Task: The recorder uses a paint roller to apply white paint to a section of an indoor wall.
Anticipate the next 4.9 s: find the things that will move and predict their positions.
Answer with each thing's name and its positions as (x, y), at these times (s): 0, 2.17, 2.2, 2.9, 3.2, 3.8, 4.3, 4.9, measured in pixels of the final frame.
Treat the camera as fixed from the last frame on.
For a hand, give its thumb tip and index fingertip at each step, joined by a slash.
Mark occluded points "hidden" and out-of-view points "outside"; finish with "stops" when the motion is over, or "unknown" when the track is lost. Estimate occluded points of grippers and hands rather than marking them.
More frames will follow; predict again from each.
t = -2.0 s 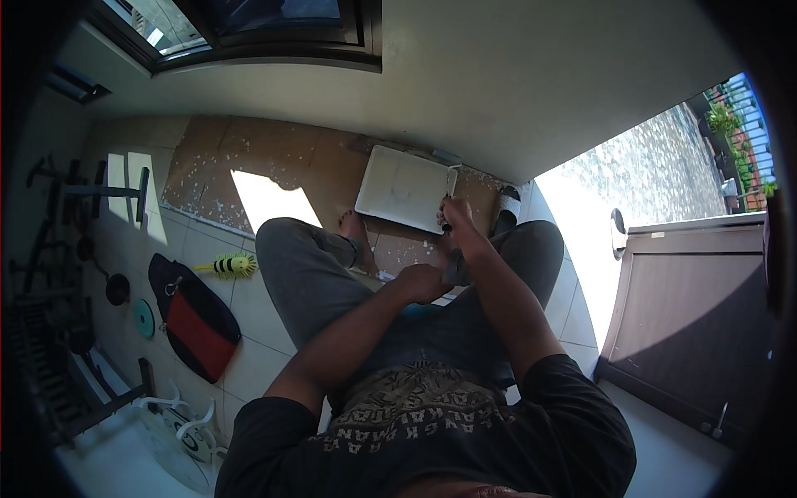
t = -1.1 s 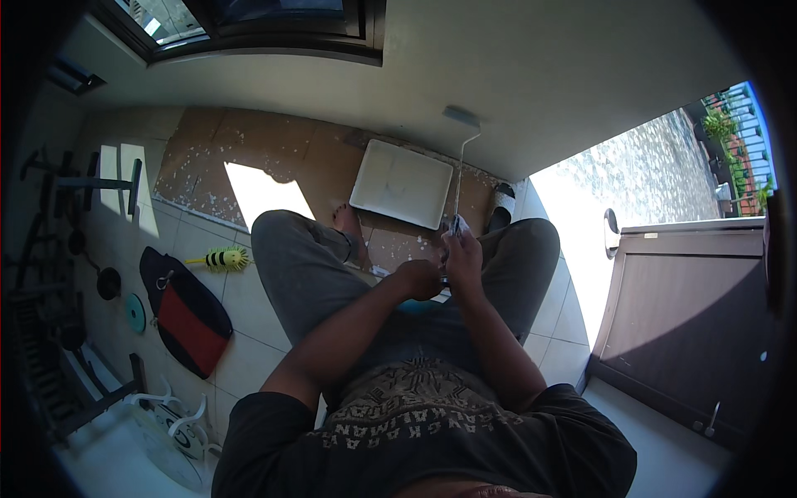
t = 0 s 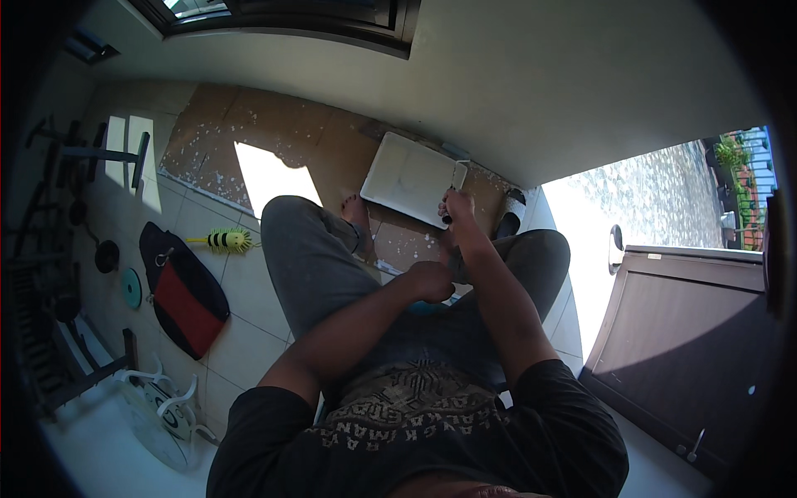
long-handled paint roller: (453, 178) (549, 209) (551, 209) (479, 189) (482, 190) (519, 191) (487, 182) (521, 168)
right hand: (446, 193)/(445, 195) (556, 268)/(552, 251) (561, 271)/(557, 252) (477, 202)/(477, 205) (483, 210)/(483, 214) (509, 265)/(504, 263) (483, 230)/(481, 224) (496, 258)/(494, 258)

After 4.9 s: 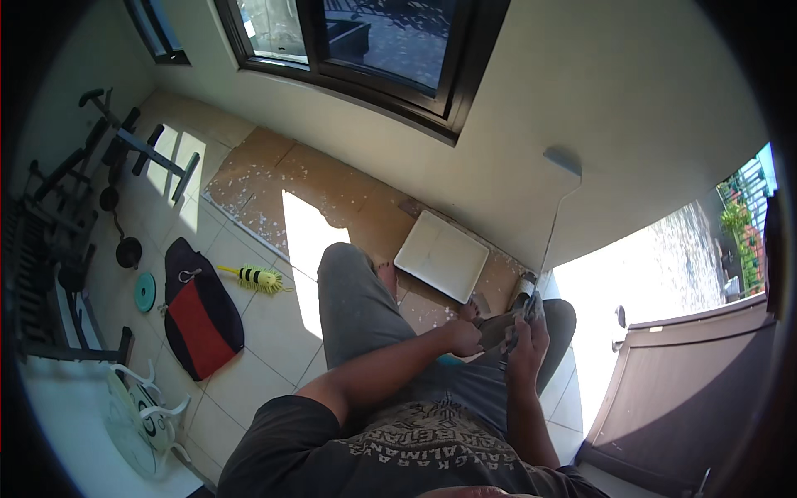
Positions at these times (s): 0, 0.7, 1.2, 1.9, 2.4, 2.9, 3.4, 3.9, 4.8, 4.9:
long-handled paint roller: (548, 247) (507, 265) (536, 262) (594, 237) (549, 264) (540, 280) (627, 217) (620, 206) (591, 232) (613, 215)
right hand: (522, 317)/(521, 317) (496, 286)/(494, 286) (508, 321)/(510, 312) (552, 308)/(547, 311) (512, 325)/(508, 322) (511, 325)/(503, 329) (573, 306)/(564, 306) (563, 286)/(558, 287) (543, 308)/(538, 304) (558, 296)/(552, 296)

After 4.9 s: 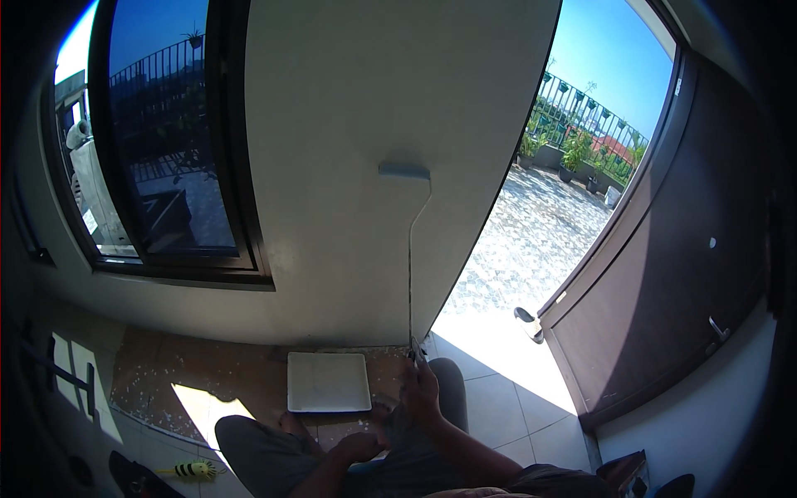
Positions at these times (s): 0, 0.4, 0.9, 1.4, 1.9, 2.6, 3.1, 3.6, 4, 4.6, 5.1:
long-handled paint roller: (411, 268) (503, 167) (457, 294) (507, 185) (476, 268) (512, 207) (470, 314) (465, 326) (517, 178) (434, 296) (452, 256)
left hand: (389, 447)/(376, 447) (386, 445)/(377, 446) (381, 448)/(372, 449) (380, 448)/(369, 449) (377, 451)/(368, 451) (375, 452)/(368, 452) (373, 456)/(366, 454) (372, 455)/(366, 454) (376, 451)/(368, 452) (370, 457)/(364, 452) (371, 463)/(366, 456)
right hand: (407, 365)/(404, 367) (487, 248)/(477, 251) (453, 365)/(450, 355) (498, 266)/(492, 278) (468, 334)/(455, 340) (504, 275)/(488, 292) (468, 371)/(459, 387) (463, 381)/(460, 400) (507, 248)/(495, 270) (429, 361)/(423, 376) (434, 327)/(428, 341)

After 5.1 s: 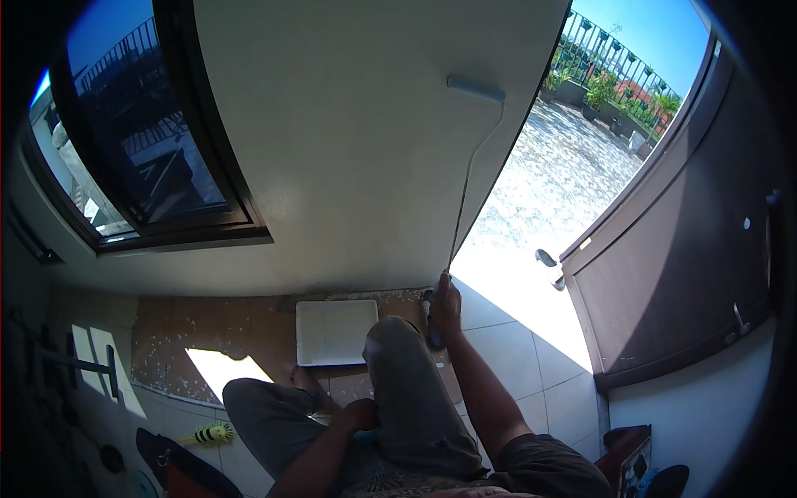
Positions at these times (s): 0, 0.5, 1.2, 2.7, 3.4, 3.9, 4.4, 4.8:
long-handled paint roller: (463, 197) (464, 213) (441, 249) (434, 295) (458, 306) (478, 239) (451, 290) (459, 278)
right hand: (444, 279)/(438, 294) (451, 288)/(443, 305) (437, 323)/(432, 336) (436, 361)/(430, 374) (459, 358)/(457, 373) (467, 309)/(462, 318) (452, 347)/(449, 363) (459, 341)/(454, 357)

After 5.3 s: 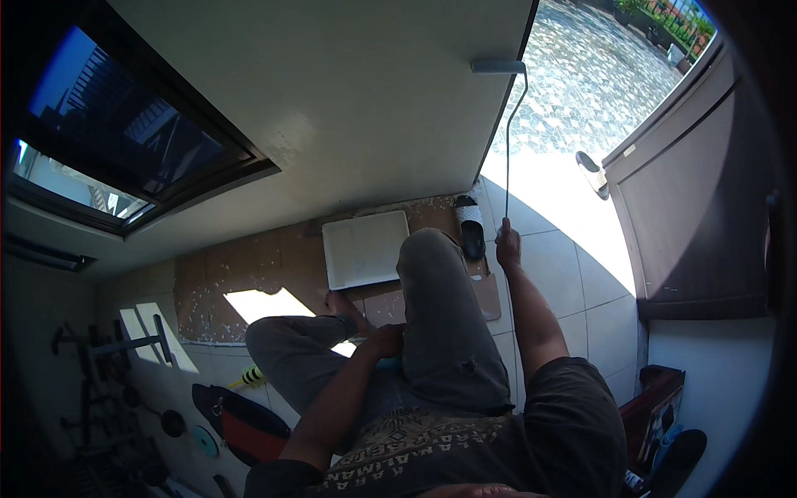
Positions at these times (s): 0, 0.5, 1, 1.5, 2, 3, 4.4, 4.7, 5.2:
long-handled paint roller: (508, 152) (475, 234) (492, 180) (474, 221) (477, 221) (460, 238) (450, 238) (457, 234) (449, 140)
left hand: (406, 340)/(407, 330) (406, 345)/(408, 333) (414, 346)/(413, 333) (409, 343)/(407, 331) (410, 345)/(408, 335) (404, 348)/(404, 337) (403, 352)/(404, 342) (409, 359)/(414, 338) (407, 359)/(404, 341)
right hand: (506, 218)/(500, 240) (489, 275)/(487, 298) (496, 251)/(491, 264) (481, 275)/(478, 287) (485, 277)/(482, 291) (468, 280)/(466, 293) (461, 270)/(458, 281) (464, 284)/(464, 297) (451, 225)/(451, 236)

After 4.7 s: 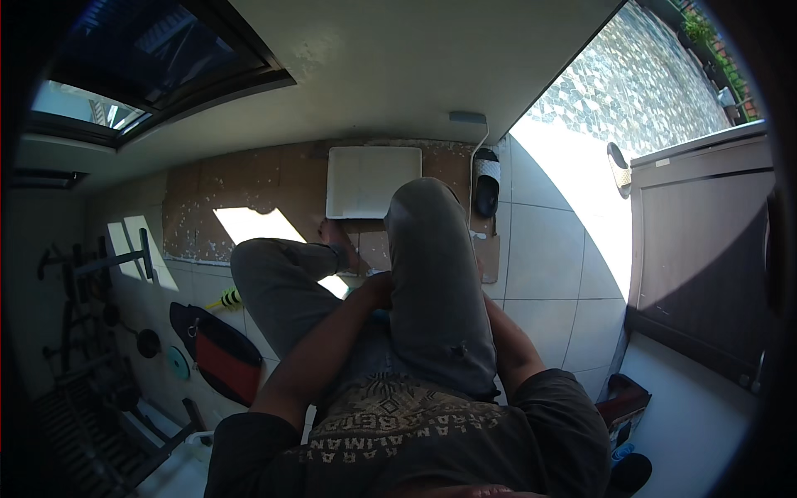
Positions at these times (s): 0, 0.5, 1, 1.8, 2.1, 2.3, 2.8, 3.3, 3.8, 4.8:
long-handled paint roller: (471, 184) (491, 84) (463, 182) (435, 157) (452, 113) (454, 120) (459, 136) (464, 153) (513, 124) (452, 179)
left hand: (395, 307)/(404, 286) (394, 308)/(393, 286) (391, 308)/(388, 291) (393, 290)/(389, 284) (378, 307)/(375, 296) (385, 304)/(379, 293) (390, 303)/(385, 293) (386, 304)/(382, 295) stops
right hand: (467, 239)/(464, 252) (472, 175)/(468, 186) (459, 224)/(456, 231) (442, 239)/(440, 247) (440, 204)/(436, 218) unknown

